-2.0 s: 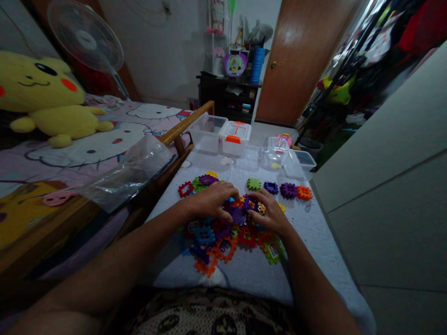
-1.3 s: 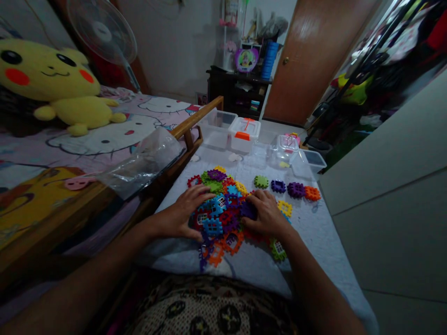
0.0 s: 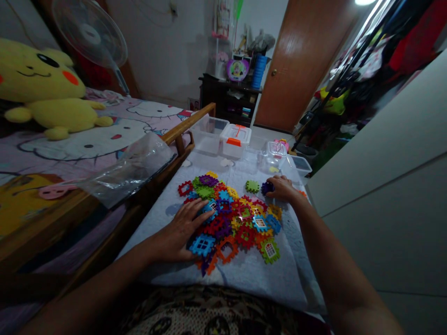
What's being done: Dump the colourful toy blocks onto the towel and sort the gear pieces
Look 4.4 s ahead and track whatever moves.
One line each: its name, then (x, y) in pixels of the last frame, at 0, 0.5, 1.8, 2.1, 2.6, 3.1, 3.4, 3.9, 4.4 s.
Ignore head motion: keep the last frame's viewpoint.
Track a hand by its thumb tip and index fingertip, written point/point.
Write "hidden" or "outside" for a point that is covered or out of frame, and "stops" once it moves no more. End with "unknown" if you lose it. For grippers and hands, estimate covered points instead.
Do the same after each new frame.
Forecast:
left hand: (200, 256)/(214, 214) (203, 259)/(216, 214) (201, 255)/(218, 220) (196, 252)/(212, 216) (201, 223)/(210, 193) (214, 178)/(218, 174) (212, 178)/(214, 180) (211, 187)/(214, 187) (200, 182)/(204, 183)
right hand: (268, 194)/(267, 185) (268, 195)/(267, 184) (253, 207)/(251, 204) (254, 208)/(251, 203) (263, 205)/(261, 201) (261, 207)/(257, 204) stops

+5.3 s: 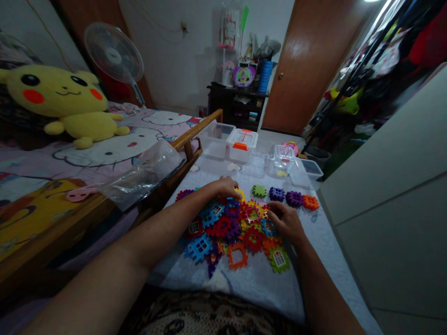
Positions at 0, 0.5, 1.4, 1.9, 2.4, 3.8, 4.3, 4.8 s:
lime green gear tile: hidden hidden (200, 194) (200, 192) (198, 194) (205, 195) (207, 190) (236, 184)
yellow window gear tile: (240, 195) (244, 194) (260, 229) stops
left hand: (240, 198)/(237, 192) (242, 202)/(245, 197) (256, 245)/(259, 236) (201, 191)/(206, 189) (197, 202)/(203, 192) (206, 201)/(213, 194) (207, 197)/(215, 188) (233, 183)/(237, 175)

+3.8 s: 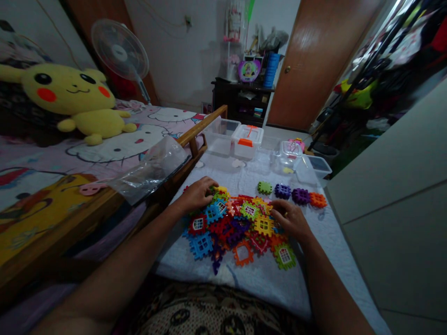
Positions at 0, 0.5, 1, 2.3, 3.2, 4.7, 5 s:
lime green gear tile: (211, 191) (213, 186) (241, 180) (241, 186) stops
lime green gear tile: (192, 208) (192, 208) (192, 208) (192, 208) hidden (228, 177) (227, 179)
solid yellow gear tile: (221, 192) (221, 192) hidden (223, 190) (223, 203) stops
left hand: (211, 196)/(219, 190) (212, 193)/(221, 184) (238, 179)/(243, 172) (223, 188)/(226, 185) (200, 205)/(211, 197) (226, 180)/(229, 177) (223, 186)/(228, 178)

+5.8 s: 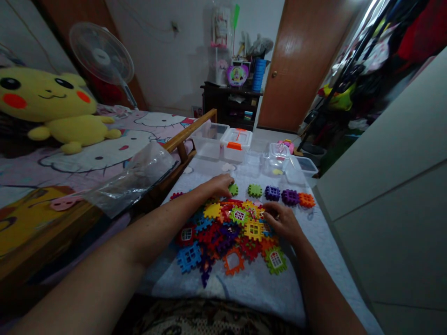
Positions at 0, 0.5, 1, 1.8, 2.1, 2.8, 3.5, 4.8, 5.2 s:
lime green gear tile: (233, 191) (235, 189) (257, 189) (257, 190) (258, 189) (256, 190) hidden hidden hidden
lime green gear tile: (233, 188) (235, 187) (257, 187) stops
solid yellow gear tile: (212, 209) (212, 209) (212, 209) (212, 209) (212, 209) (212, 209) (210, 202) (227, 211) (226, 210)
yellow frame gear tile: hidden hidden (279, 217) (279, 217) (279, 217) (279, 217) (279, 217) (283, 215) (263, 207)
left hand: (229, 197)/(233, 188) (232, 195)/(234, 186) (253, 195)/(255, 185) (250, 198)/(255, 189) (250, 197)/(256, 189) (217, 203)/(224, 194) (208, 212)/(214, 196) (223, 220)/(231, 205) (225, 220)/(231, 203)
right hand: (265, 214)/(261, 209) (272, 210)/(268, 209) (289, 221)/(287, 225) (289, 220)/(286, 222) (289, 219)/(287, 222) (290, 218)/(287, 220) (289, 218)/(286, 220) (289, 216)/(290, 214) (270, 206)/(269, 202)

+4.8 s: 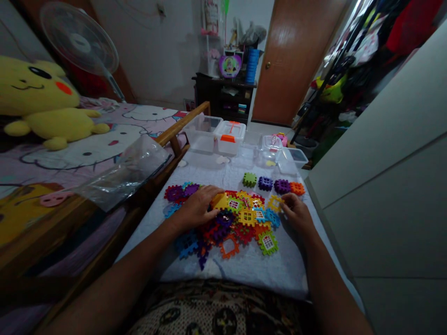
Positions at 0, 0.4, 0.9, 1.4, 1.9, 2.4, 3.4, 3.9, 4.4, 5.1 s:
solid yellow gear tile: (222, 201) (221, 199) (231, 201) (237, 202) (238, 194) (232, 177) stops
yellow frame gear tile: (275, 203) (255, 195) (240, 198) (239, 198) (239, 197) (233, 180) hidden hidden hidden hidden
left hand: (218, 209)/(226, 195) (220, 208)/(225, 192) (225, 208)/(234, 193) (232, 211)/(241, 202) (233, 203)/(241, 187) (228, 184)/(234, 175) (227, 183)/(232, 178) (227, 182)/(231, 180) (229, 182)/(235, 172) (246, 219)/(244, 222)
right hand: (280, 203)/(281, 201) (262, 194)/(262, 191) (248, 197)/(246, 194) (278, 199)/(277, 198) stops

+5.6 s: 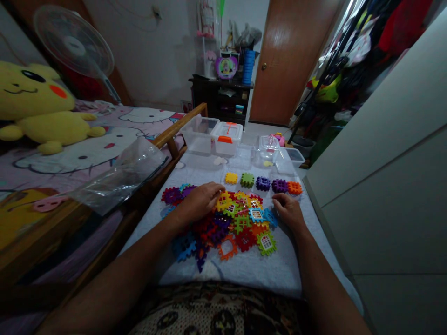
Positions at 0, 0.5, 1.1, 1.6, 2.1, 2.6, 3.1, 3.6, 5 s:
yellow window gear tile: (223, 199) (228, 205) (227, 203) (226, 202) (226, 203) (227, 205) (231, 203) (242, 204) (232, 177)
yellow lattice gear tile: hidden (254, 204) (255, 203) (258, 199) (249, 203) (251, 204) (240, 207) (243, 210) (233, 180)
left hand: (221, 194)/(226, 193) (227, 213)/(227, 200) (225, 208)/(226, 199) (224, 209)/(226, 196) (225, 210)/(227, 196) (225, 212)/(231, 198) (232, 211)/(238, 195) (239, 218)/(246, 202) (229, 183)/(235, 173)
right hand: (273, 200)/(271, 200) (260, 202)/(259, 201) (261, 203)/(262, 205) (263, 197)/(263, 194) (253, 208)/(252, 208) (253, 211)/(253, 199) (246, 218)/(244, 203) (264, 200)/(262, 195) (264, 199)/(262, 197)

